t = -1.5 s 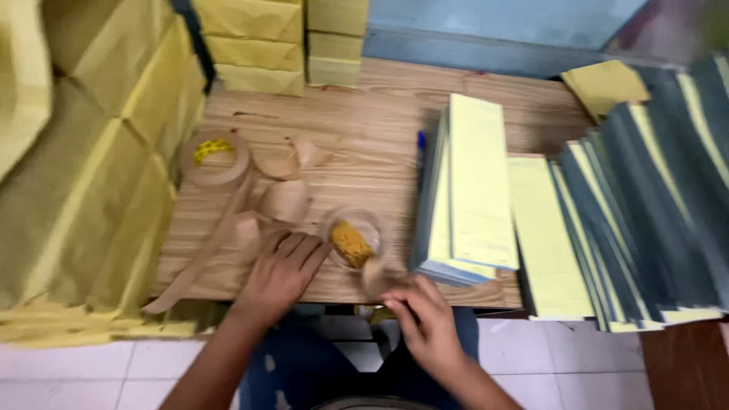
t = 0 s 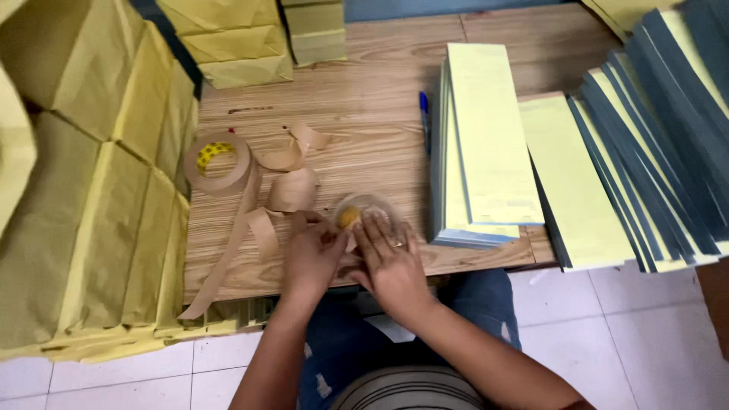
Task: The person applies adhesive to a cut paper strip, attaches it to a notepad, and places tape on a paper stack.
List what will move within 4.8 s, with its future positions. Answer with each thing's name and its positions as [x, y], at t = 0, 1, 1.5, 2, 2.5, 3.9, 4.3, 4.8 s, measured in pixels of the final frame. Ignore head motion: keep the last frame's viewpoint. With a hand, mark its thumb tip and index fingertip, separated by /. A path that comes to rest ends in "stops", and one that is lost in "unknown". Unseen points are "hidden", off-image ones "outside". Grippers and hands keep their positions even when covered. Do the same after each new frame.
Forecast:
brown paper tape strip: [362, 228] [374, 243] [468, 272] [498, 260] [496, 251] [492, 252] [486, 257] hidden
long yellow notepad: [493, 133] [496, 130] [488, 149] [488, 149] [488, 149] [486, 150] [490, 153] [506, 147]
left hand: [347, 228]/[340, 235] [352, 247]/[352, 246] [433, 265]/[433, 265] [463, 252]/[458, 266] [461, 245]/[451, 263] [451, 245]/[437, 228] [448, 243]/[430, 226] [505, 260]/[506, 249]
right hand: [350, 273]/[354, 225] [530, 197]/[530, 174] [535, 242]/[515, 216] [538, 254]/[537, 270] [533, 242]/[539, 264] [528, 237]/[549, 221] [528, 242]/[546, 223] [506, 260]/[509, 236]

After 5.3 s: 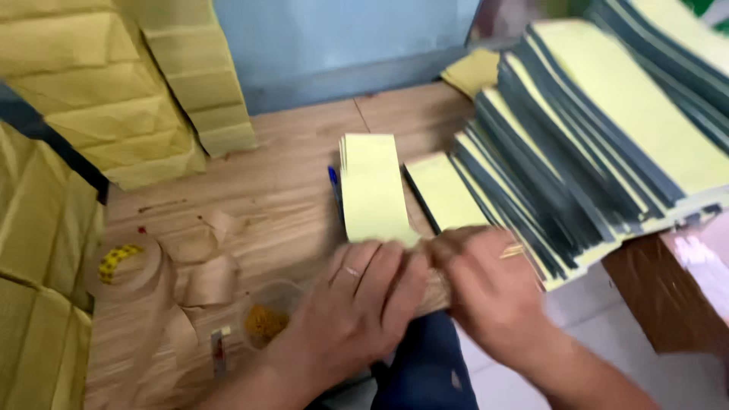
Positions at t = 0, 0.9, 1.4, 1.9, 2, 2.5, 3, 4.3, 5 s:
brown paper tape strip: hidden hidden hidden hidden hidden [212, 276] [212, 276] [212, 276] [215, 255]
long yellow notepad: [378, 205] [392, 263] [392, 278] [390, 285] [388, 280] [392, 279] [435, 198] [466, 226] [460, 221]
left hand: [410, 274]/[421, 254] [356, 171]/[357, 170] [361, 186]/[362, 191] [388, 215]/[385, 184] [393, 215]/[391, 191] [390, 211]/[393, 181] [349, 303]/[366, 272] [193, 333]/[189, 312] [219, 264]/[211, 244]
right hand: [438, 274]/[430, 242] [372, 173]/[373, 169] [375, 192]/[378, 189] [395, 234]/[392, 209] [403, 271]/[423, 244] [411, 317]/[414, 300] [481, 258]/[480, 217] [415, 197]/[425, 168] [394, 294]/[391, 271]

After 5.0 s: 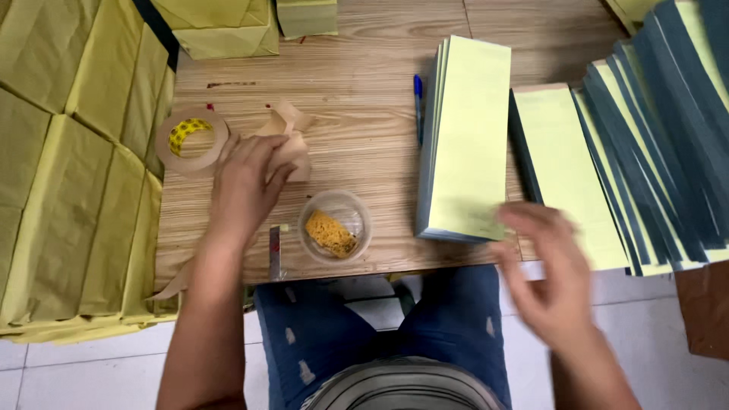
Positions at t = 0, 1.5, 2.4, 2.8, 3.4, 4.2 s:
brown paper tape strip: [289, 155] [327, 225] [318, 242] [375, 242] [470, 240] [468, 236]
left hand: [292, 165]/[287, 142] [321, 223]/[312, 230] [319, 245]/[314, 257] [327, 261]/[327, 262] [438, 228]/[428, 245] [433, 227]/[420, 240]
right hand: [496, 246]/[499, 219] [342, 227]/[353, 180] [334, 254]/[324, 227] [350, 291]/[362, 227] [505, 242]/[504, 264] [500, 238]/[506, 260]

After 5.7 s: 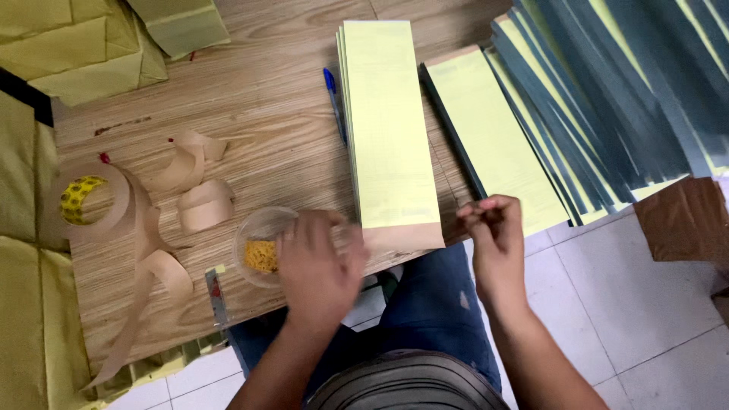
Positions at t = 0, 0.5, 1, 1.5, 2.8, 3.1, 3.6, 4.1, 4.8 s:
long yellow notepad: [388, 128] [388, 139] [566, 95] [402, 165] [395, 204] [394, 202] [419, 214] [448, 211] [489, 131]
left hand: [360, 231]/[343, 225] [407, 264]/[408, 259] unknown
right hand: [470, 217]/[483, 206] [418, 260]/[404, 240] unknown

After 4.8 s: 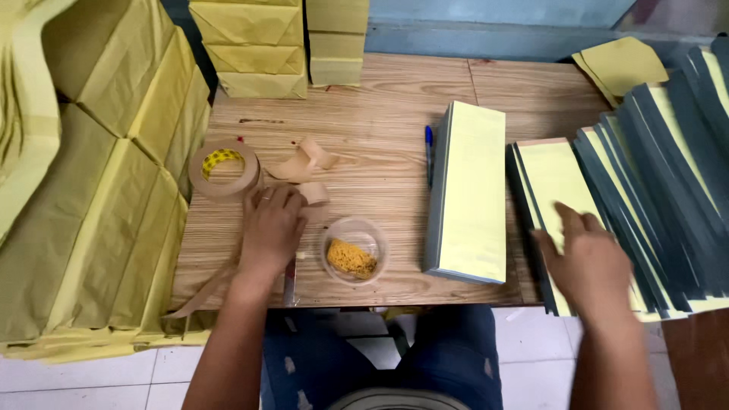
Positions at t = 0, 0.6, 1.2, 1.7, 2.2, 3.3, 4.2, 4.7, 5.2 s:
brown paper tape strip: [309, 194] [349, 265] [359, 233] [342, 263] [337, 281] [473, 281] [469, 284] [468, 281] [476, 279]
long yellow notepad: [564, 216] [576, 225] stops
left hand: [301, 219]/[301, 207] [327, 280]/[315, 262] [365, 285]/[348, 232] [337, 262]/[328, 272] [326, 279]/[324, 286] [446, 266]/[441, 281] [436, 270]/[433, 279] [438, 270]/[433, 277] [457, 264]/[431, 259]
right hand: [539, 232]/[556, 204] [358, 241]/[359, 234] [375, 214]/[372, 211] [334, 297]/[339, 246] [352, 280]/[332, 257] [501, 283]/[504, 298] [500, 282]/[507, 297] [480, 267]/[516, 248] [522, 268]/[510, 251]

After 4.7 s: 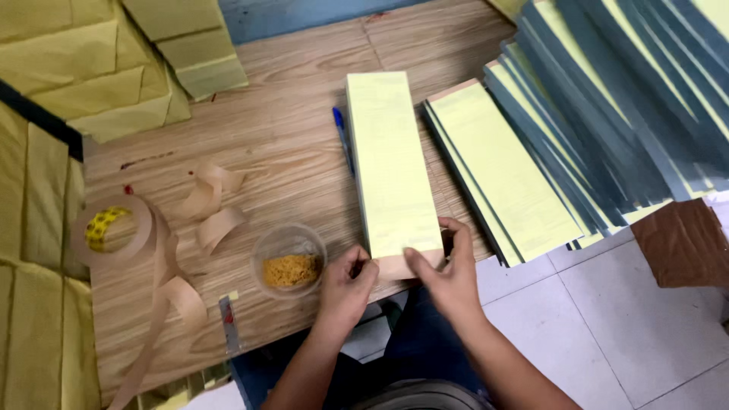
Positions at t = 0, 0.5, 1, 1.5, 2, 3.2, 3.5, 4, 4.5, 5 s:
long yellow notepad: [392, 165] [391, 168] [396, 168] [395, 170] [389, 186] [400, 210] [402, 207] [398, 214] [405, 249] [486, 196]
left hand: [375, 262]/[372, 270] [384, 255]/[358, 258] [339, 261]/[347, 253] [395, 284]/[400, 263] [397, 291]/[407, 268] [370, 100]/[369, 101] [372, 106]/[374, 106] [382, 119]/[384, 102] [434, 134]/[447, 119] [349, 200]/[375, 157]
right hand: [408, 250]/[441, 217] [447, 241]/[434, 225] [469, 251]/[443, 226] [408, 291]/[407, 255] [431, 278]/[418, 259] [389, 106]/[389, 103] [386, 110]/[389, 107] [398, 124]/[388, 105] [418, 186]/[427, 185] [529, 163]/[535, 166]

